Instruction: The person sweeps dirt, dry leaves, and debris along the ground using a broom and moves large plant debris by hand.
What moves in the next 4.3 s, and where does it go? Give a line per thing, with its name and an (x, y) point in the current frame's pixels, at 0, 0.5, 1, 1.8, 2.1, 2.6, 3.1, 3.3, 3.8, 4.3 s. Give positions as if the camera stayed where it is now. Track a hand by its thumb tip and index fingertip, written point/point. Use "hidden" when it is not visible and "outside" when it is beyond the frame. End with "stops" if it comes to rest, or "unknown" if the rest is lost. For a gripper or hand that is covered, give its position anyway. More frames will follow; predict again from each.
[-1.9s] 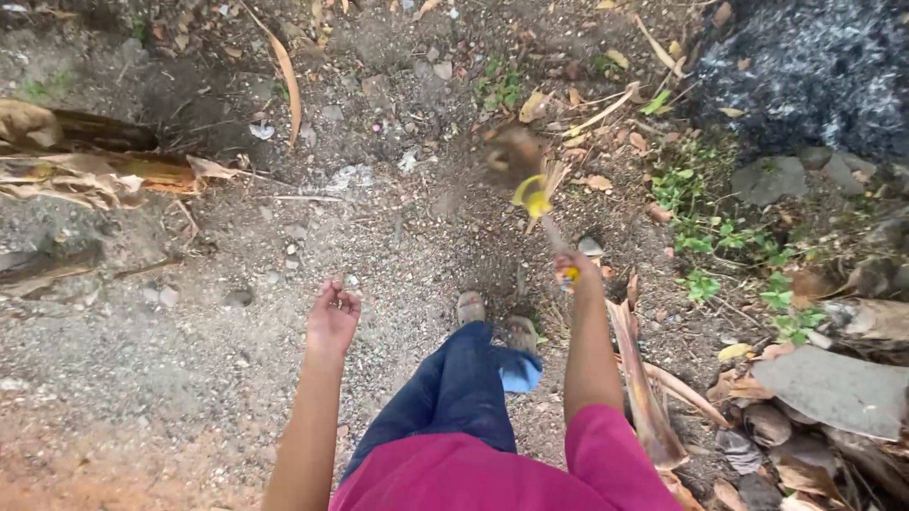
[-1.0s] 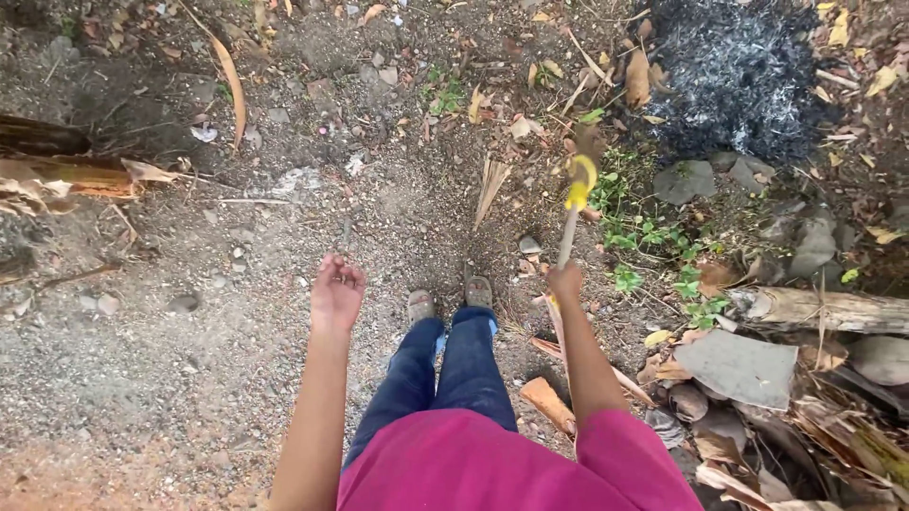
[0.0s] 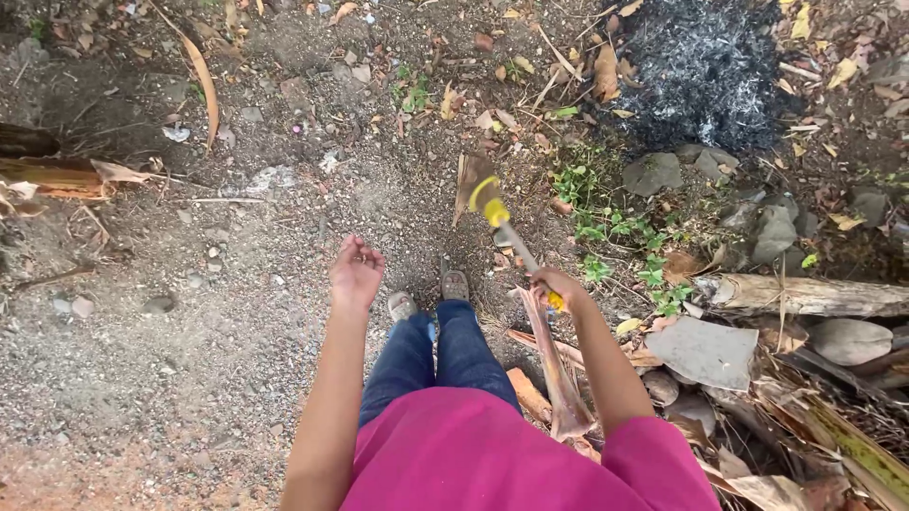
broom with yellow collar and pale handle: (497, 214) (488, 254) (518, 201) (537, 84) (571, 62) (639, 77) (468, 67) (507, 42) (251, 53) (390, 6)
left hand: (351, 239)/(350, 236) (300, 275)/(298, 271) (274, 275)/(272, 270) (364, 119)/(363, 116) (405, 80)/(403, 76) (419, 35)/(419, 29) (381, 53)/(378, 47) (294, 87)/(294, 85) (165, 100)/(163, 98) (96, 92)/(98, 91)
right hand: (531, 280)/(527, 275) (507, 289)/(509, 293) (497, 275)/(502, 268) (554, 123)/(553, 132) (558, 139)/(562, 137) (627, 137)/(628, 137) (501, 105)/(506, 109) (529, 82)/(528, 86) (309, 85)/(304, 93) (378, 55)/(384, 65)

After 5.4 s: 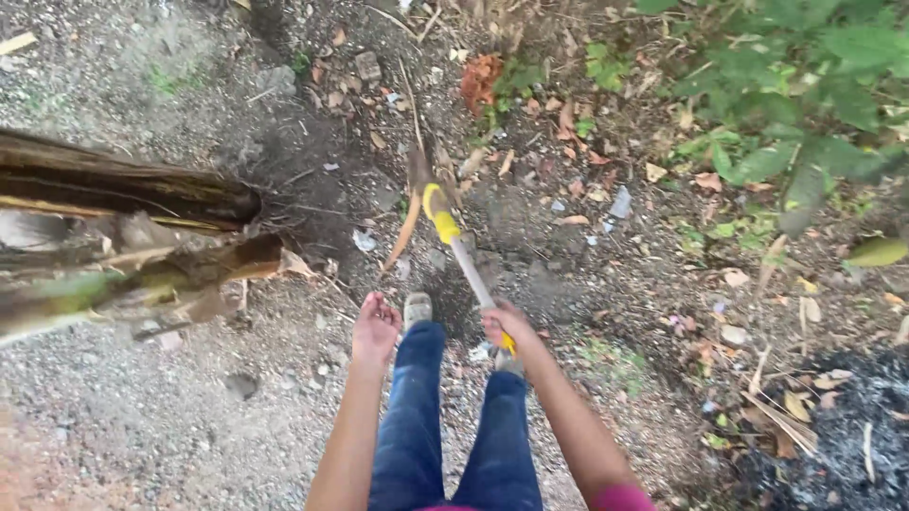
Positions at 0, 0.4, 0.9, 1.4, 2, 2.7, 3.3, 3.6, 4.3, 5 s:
broom with yellow collar and pale handle: (447, 229) (426, 196) (585, 272) (416, 175) (526, 219) (616, 233) (546, 116) (620, 198) (642, 207) (665, 266)
left hand: (372, 301)/(370, 297) (295, 255)/(295, 249) (315, 225)/(316, 219) (343, 198)/(343, 193) (354, 213)/(354, 208) (415, 136)/(414, 130) (429, 89)/(429, 84) (435, 86)/(436, 81) (474, 98)/(475, 94) (547, 124)/(550, 120)
right hand: (481, 312)/(486, 307) (445, 232)/(444, 235) (544, 296)/(543, 301) (438, 231)/(439, 239) (485, 254)/(486, 254) (607, 267)/(599, 269) (540, 156)/(538, 164) (599, 237)/(591, 242) (640, 254)/(635, 245) (656, 308)/(644, 303)

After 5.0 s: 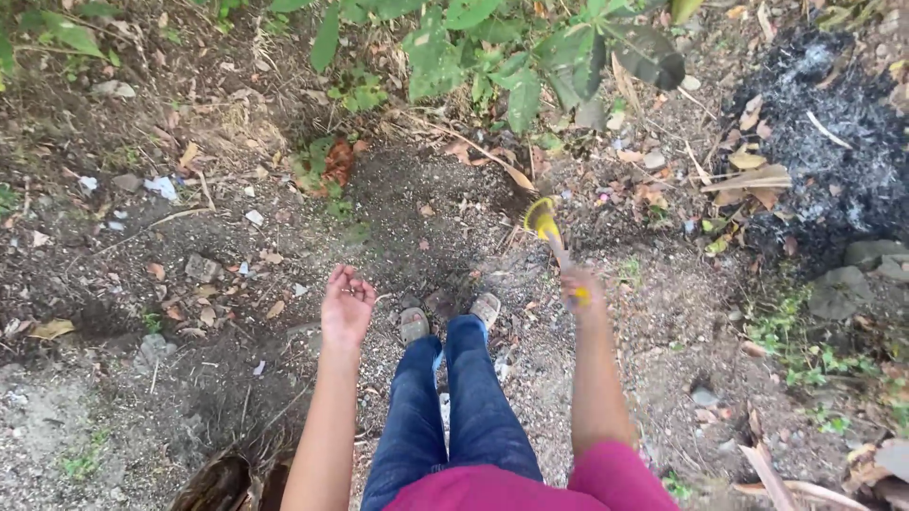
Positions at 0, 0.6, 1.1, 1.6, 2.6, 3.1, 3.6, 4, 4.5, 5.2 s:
broom with yellow collar and pale handle: (547, 229) (666, 231) (619, 265) (497, 178) (472, 177) (480, 172) (534, 210) (612, 213) (623, 196) (522, 274)
long curved tan dry leaf strip: (508, 169) (508, 169) (508, 169) (508, 169) (527, 206) (535, 202) (740, 278) (740, 287) stops
left hand: (342, 274)/(341, 266) (383, 265)/(381, 256) (419, 267)/(420, 256) (510, 244)/(507, 243) (495, 237)/(492, 239) (493, 223)/(488, 229) (534, 271)/(526, 278) (576, 273)/(570, 283) (592, 276)/(594, 251) (453, 273)/(451, 259)
right hand: (572, 267)/(560, 271) (610, 276)/(607, 275) (595, 304)/(594, 312) (513, 274)/(500, 276) (543, 237)/(547, 232) (558, 245)/(563, 237) (700, 358)/(704, 359) (766, 298)/(806, 294) (606, 288)/(600, 284) (546, 314)/(538, 307)

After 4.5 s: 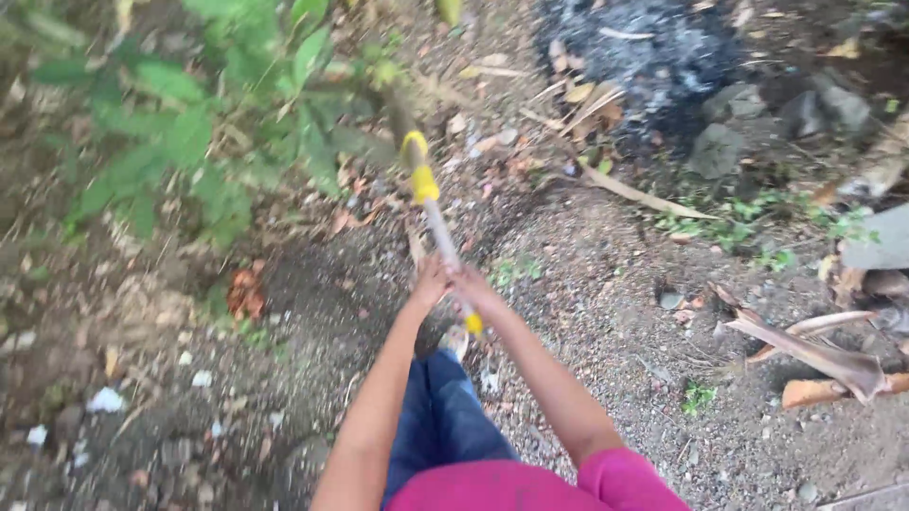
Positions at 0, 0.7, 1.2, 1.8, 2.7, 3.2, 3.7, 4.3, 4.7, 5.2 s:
broom with yellow collar and pale handle: (423, 186) (420, 293) (474, 225) (425, 219) (377, 199) (407, 179) (482, 139) (527, 104) (587, 84) (619, 102)
left hand: (451, 263)/(442, 242) (317, 335)/(315, 323) (315, 325)/(309, 312) (288, 351)/(281, 339) (305, 278)/(295, 259) (302, 251)/(288, 233) (310, 243)/(304, 223) (400, 186)/(393, 169) (496, 154)/(484, 142) (493, 155)/(481, 137)
right hand: (447, 270)/(451, 268) (459, 314)/(450, 312) (496, 289)/(500, 285) (468, 245)/(469, 247) (416, 230)/(412, 228) (422, 227)/(428, 231) (482, 187)/(481, 189) (545, 140)/(543, 140) (610, 147)/(609, 143) (636, 133)/(633, 138)

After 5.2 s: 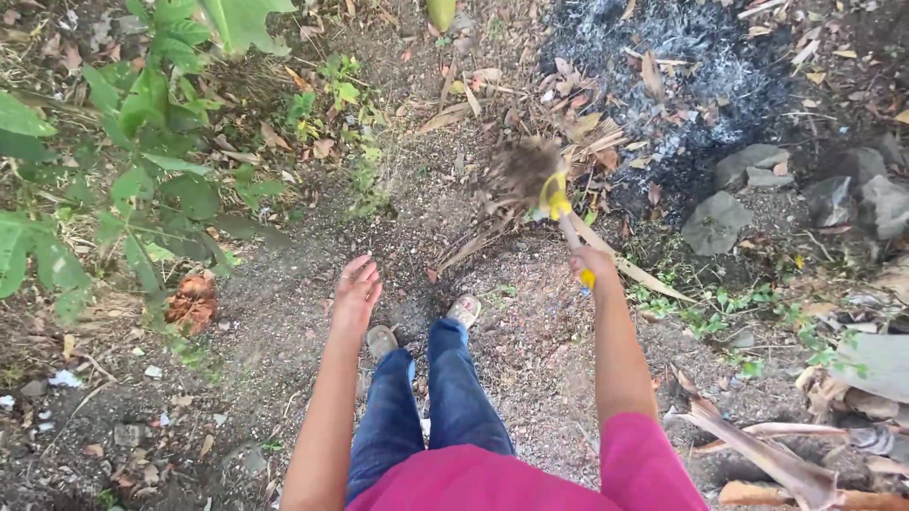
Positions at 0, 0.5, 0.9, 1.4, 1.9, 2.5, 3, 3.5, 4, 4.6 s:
broom with yellow collar and pale handle: (560, 207) (438, 283) (552, 257) (458, 288) (659, 212) (642, 197) (745, 142) (685, 242) (742, 164) (527, 162)
left hand: (375, 283)/(368, 257) (365, 291)/(359, 270) (307, 317)/(300, 293) (374, 297)/(372, 279) (578, 245)/(572, 226) (632, 226)/(623, 204) (604, 235)/(592, 212) (621, 230)/(609, 205) (542, 233)/(531, 208) (390, 232)/(385, 222)
right hand: (570, 248)/(567, 251) (479, 324)/(476, 322) (528, 310)/(536, 309) (488, 334)/(483, 331) (678, 246)/(671, 251) (663, 253)/(652, 252) (730, 198)/(730, 203) (726, 268)/(715, 270) (702, 250)/(713, 246) (558, 195)/(550, 194)

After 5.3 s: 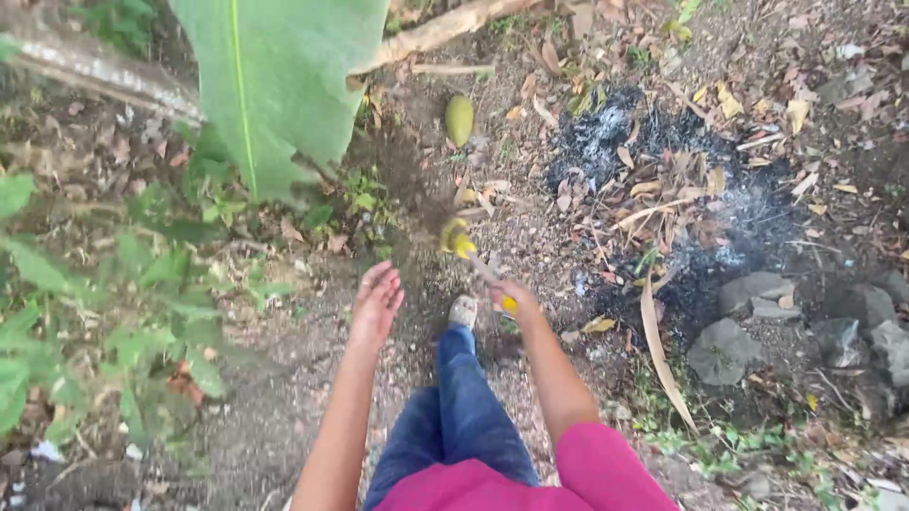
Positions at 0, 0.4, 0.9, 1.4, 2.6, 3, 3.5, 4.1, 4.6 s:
broom with yellow collar and pale handle: (463, 247) (573, 213) (527, 171) (492, 95) (636, 185) (571, 247) (617, 270) (630, 125) (570, 40)
left hand: (390, 275)/(386, 261) (411, 221)/(409, 209) (413, 174)/(411, 161) (416, 114)/(416, 103) (454, 119)/(455, 110) (477, 140)/(481, 129) (440, 180)/(439, 168) (469, 143)/(467, 134) (493, 70)/(490, 64)
right hand: (491, 283)/(486, 283) (555, 270)/(554, 269) (540, 216)/(535, 220) (490, 155)/(493, 153) (599, 227)/(605, 229) (579, 294)/(574, 295) (580, 325)/(579, 330) (591, 215)/(587, 210) (604, 91)/(588, 93)

